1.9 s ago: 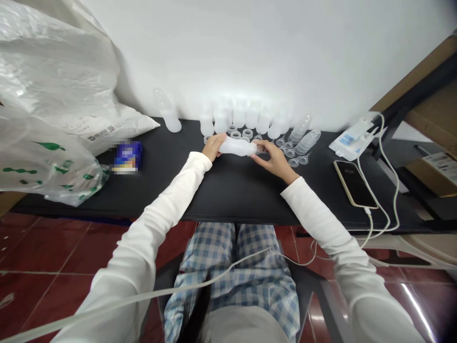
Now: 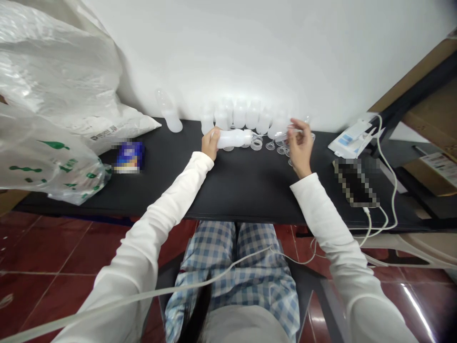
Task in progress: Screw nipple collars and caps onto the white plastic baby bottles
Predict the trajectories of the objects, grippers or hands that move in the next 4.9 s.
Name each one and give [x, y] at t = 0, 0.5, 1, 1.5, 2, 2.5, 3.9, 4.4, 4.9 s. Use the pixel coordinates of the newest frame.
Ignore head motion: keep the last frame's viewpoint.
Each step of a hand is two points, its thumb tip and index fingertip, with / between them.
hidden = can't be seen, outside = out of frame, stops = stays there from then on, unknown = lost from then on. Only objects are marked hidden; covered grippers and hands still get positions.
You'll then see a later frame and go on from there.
white plastic baby bottle: [231, 139] [234, 143] [239, 150] [244, 153] [217, 117] [183, 116] [187, 123] stops
collar with nipple: [248, 139] [252, 144] [255, 154] [261, 156] [234, 112] [181, 106] stops
clear bottle cap: [291, 132] [259, 144] [263, 155] [267, 157] [241, 110] [180, 101] stops
white collar ring: [209, 141] [209, 141] [209, 141] [209, 141] [209, 141] [209, 141] [211, 137] [239, 140] [246, 146]
clear silicone nipple: hidden hidden hidden hidden hidden [270, 149] [273, 153] [254, 156] [257, 150]
left hand: [218, 127]/[223, 138] [224, 128]/[224, 140] [233, 134]/[231, 145] [245, 158]/[240, 146] [220, 126]/[208, 111] [192, 128]/[180, 125] [216, 137]/[211, 131] [236, 129]/[238, 139] [245, 140]/[244, 142]
right hand: [291, 129]/[289, 119] [256, 152]/[256, 141] [256, 152]/[257, 148] [262, 144]/[269, 153] [279, 134]/[268, 140] [268, 150]/[265, 150] [281, 162]/[268, 156] [261, 158]/[254, 161] [258, 149]/[258, 147]

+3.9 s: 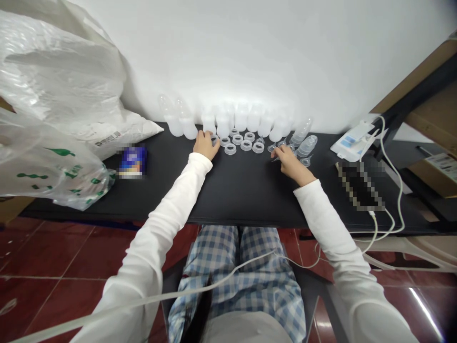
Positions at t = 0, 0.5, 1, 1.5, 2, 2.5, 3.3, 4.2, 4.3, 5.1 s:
white collar ring: [213, 141] [242, 143] [249, 149] [255, 153] [258, 156] [254, 156] stops
clear silicone nipple: [274, 155] [256, 159] [259, 153] [261, 154] [260, 156] [255, 158] stops
left hand: [217, 140]/[213, 134] [237, 132]/[240, 142] [247, 143]/[246, 145] [258, 154]/[256, 150] [257, 153]/[254, 153] [258, 155]/[250, 153] stops
right hand: [283, 165]/[270, 159] [263, 160]/[256, 163] [260, 152]/[260, 150] [257, 153]/[263, 152] [256, 155]/[262, 149] [254, 153]/[258, 153] [253, 155]/[258, 158] [253, 157]/[260, 155] [253, 158]/[260, 156] [255, 154]/[260, 154]

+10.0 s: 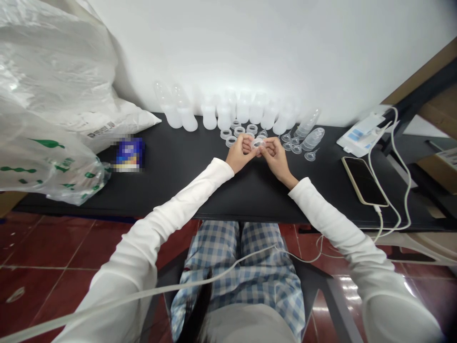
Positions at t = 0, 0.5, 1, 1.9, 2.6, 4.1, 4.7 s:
white plastic baby bottle: [209, 113] [209, 113] [209, 113] [209, 113] [209, 114] [244, 149] [248, 149]
clear silicone nipple: [257, 146] [257, 147] [257, 150] [254, 145] [256, 146] [268, 148] [269, 145]
left hand: [261, 149]/[252, 142] [258, 148]/[251, 142] [261, 145]/[254, 145] [255, 143]/[254, 140] [220, 124]/[205, 112] [241, 137]/[238, 146] unknown

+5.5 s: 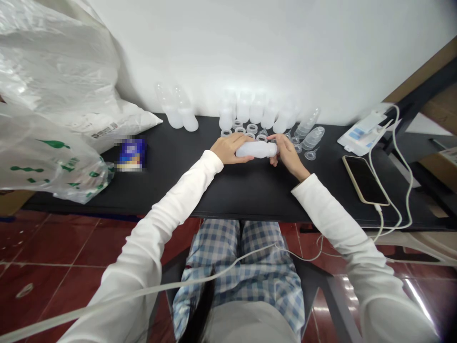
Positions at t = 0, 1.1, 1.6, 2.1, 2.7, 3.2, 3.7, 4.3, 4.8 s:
white plastic baby bottle: [253, 150] [253, 140] [241, 126] [239, 127] [246, 145] [256, 150] [257, 140] [205, 113] [203, 114]
white collar ring: [273, 150] [270, 143] [255, 124] [254, 128] [266, 146] [273, 151] [273, 141] [204, 100] [202, 102]
clear silicone nipple: hidden hidden [262, 123] [262, 129] [272, 145] hidden hidden hidden hidden
clear bottle cap: hidden hidden [315, 135] [284, 135] [277, 145] [279, 151] [279, 141] [202, 94] [200, 94]
left hand: [253, 156]/[251, 141] [247, 145]/[254, 133] [245, 136]/[235, 118] [242, 133]/[236, 120] [249, 134]/[245, 142] [261, 156]/[255, 144] [255, 148]/[257, 131] [215, 118]/[202, 110] [210, 120]/[199, 116]
right hand: [275, 135]/[267, 139] [273, 137]/[273, 148] [311, 133]/[317, 126] [275, 138]/[279, 124] [270, 144]/[268, 138] [275, 133]/[278, 148] [278, 134]/[272, 132] [282, 135]/[282, 138] [279, 140]/[279, 136]

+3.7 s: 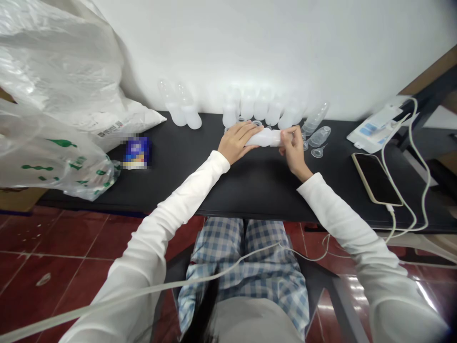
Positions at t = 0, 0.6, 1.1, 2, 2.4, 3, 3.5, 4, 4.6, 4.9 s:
white plastic baby bottle: [261, 137] [208, 110] stops
white collar ring: [278, 138] [207, 97] stops
clear bottle cap: [285, 138] [205, 91] stops
white collar ring: [230, 132] [230, 132] [230, 132] [230, 132] [226, 124] [257, 139] [261, 140] [261, 142] stops
clear silicone nipple: [281, 138] [281, 138] [281, 138] [284, 136] [272, 137] [266, 138] [267, 140] [262, 144] stops
left hand: [259, 146]/[261, 128] [218, 115]/[206, 108] [213, 118]/[202, 114] [227, 137]/[233, 129] [236, 124]/[229, 118] [260, 135]/[262, 134] [266, 143]/[262, 138] [263, 144]/[262, 141] [265, 142]/[262, 140] [265, 144]/[261, 145]
right hand: [283, 132]/[276, 128] [288, 132]/[287, 136] [285, 137]/[285, 133] [279, 142]/[282, 132] [272, 140]/[266, 134] [266, 142]/[270, 138] [264, 144]/[268, 138] [262, 145]/[263, 144] stops

